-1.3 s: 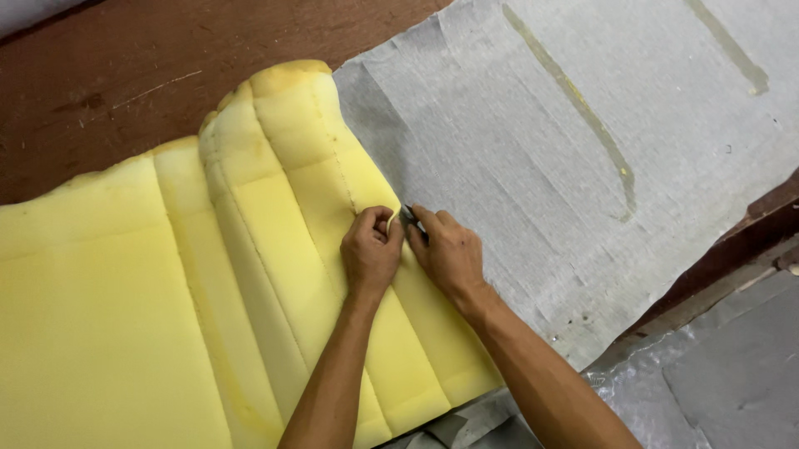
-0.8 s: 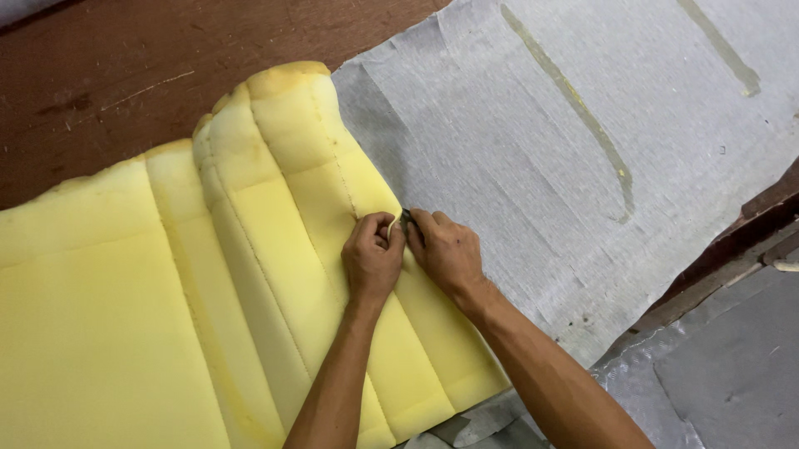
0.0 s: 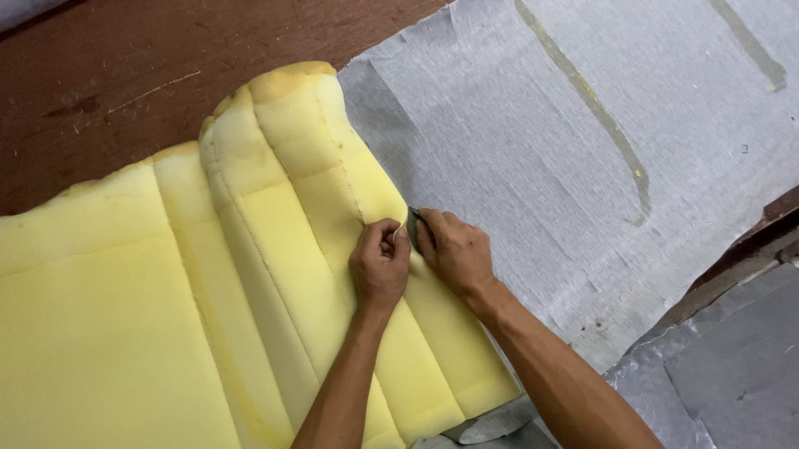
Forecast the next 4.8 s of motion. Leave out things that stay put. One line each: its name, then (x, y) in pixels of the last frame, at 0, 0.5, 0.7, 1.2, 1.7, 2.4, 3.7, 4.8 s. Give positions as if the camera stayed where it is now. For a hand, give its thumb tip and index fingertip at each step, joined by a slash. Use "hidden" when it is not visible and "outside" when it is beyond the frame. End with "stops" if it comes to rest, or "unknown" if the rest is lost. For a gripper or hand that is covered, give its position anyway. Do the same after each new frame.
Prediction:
yellow stitched foam padding: (327, 268) (329, 268) (329, 267) (326, 272) (319, 277) (314, 281) stops
black thread snips: (417, 216) (417, 212) (416, 212) (424, 223) (423, 226) (435, 228) (413, 209) (397, 204)
left hand: (401, 230)/(397, 226) (402, 232)/(398, 227) (401, 232)/(398, 228) (400, 242)/(392, 229) (386, 248)/(388, 237) (382, 210)/(377, 197) (388, 214)/(380, 213) (378, 220)/(372, 219)
right hand: (418, 223)/(422, 212) (416, 222)/(418, 205) (415, 221)/(417, 207) (424, 230)/(426, 211) (418, 235)/(425, 213) (425, 235)/(435, 213) (411, 215)/(414, 203) (396, 214)/(398, 197)

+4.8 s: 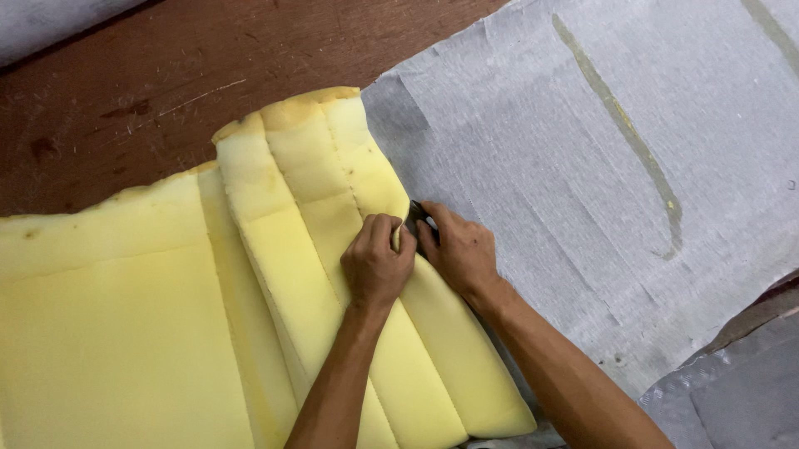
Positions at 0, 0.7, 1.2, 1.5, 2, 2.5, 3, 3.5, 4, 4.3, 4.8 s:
yellow stitched foam padding: (333, 282) (334, 283) (330, 283) (322, 285) (325, 287) (327, 285) (326, 286) (324, 287) (320, 287) stops
black thread snips: (422, 213) (420, 210) (462, 215) (467, 225) (460, 223) (409, 205) (405, 205) (405, 202) (412, 191) (452, 203) (460, 202)
left hand: (402, 228)/(396, 227) (397, 227)/(391, 228) (406, 224)/(406, 204) (412, 212)/(393, 197) (386, 203)/(384, 196) (396, 203)/(387, 199) (389, 201)/(384, 200) (390, 204)/(384, 194) (381, 204)/(377, 194) (389, 207)/(383, 189) (375, 198)/(371, 187)
right hand: (420, 223)/(424, 206) (419, 218)/(422, 204) (452, 221)/(464, 202) (455, 230)/(469, 209) (449, 229)/(462, 208) (403, 210)/(408, 198) (406, 210)/(411, 204) (404, 210)/(407, 195) (413, 200)/(418, 194) (441, 206)/(454, 190) (448, 204)/(463, 187)

